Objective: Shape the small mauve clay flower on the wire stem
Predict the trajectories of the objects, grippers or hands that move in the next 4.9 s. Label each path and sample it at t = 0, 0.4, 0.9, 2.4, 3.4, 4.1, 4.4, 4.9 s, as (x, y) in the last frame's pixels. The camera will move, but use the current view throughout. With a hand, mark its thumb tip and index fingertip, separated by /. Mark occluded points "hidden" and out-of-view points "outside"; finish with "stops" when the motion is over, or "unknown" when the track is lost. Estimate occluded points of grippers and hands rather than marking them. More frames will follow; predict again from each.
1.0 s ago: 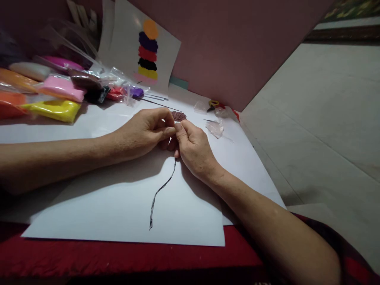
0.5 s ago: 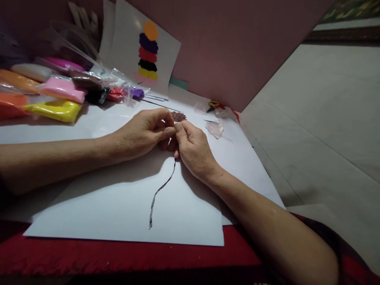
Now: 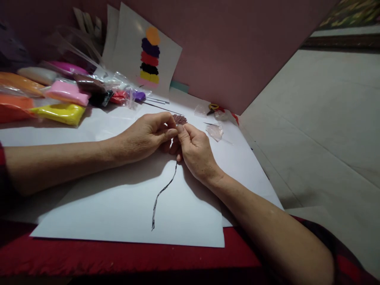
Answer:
left hand: (179, 132)/(173, 136) (179, 126)/(172, 140) (183, 125)/(171, 140) (178, 131)/(175, 136) stops

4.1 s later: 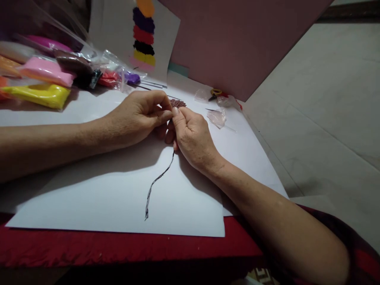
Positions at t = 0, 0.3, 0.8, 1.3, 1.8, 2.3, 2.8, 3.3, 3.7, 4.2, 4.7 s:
left hand: (172, 114)/(171, 118) (171, 115)/(170, 119) (173, 113)/(171, 117) (173, 112)/(170, 118) (174, 112)/(171, 120) (176, 109)/(166, 125) (182, 106)/(163, 130) (181, 104)/(163, 132) (180, 105)/(165, 132) (179, 104)/(166, 133) (178, 109)/(167, 134)

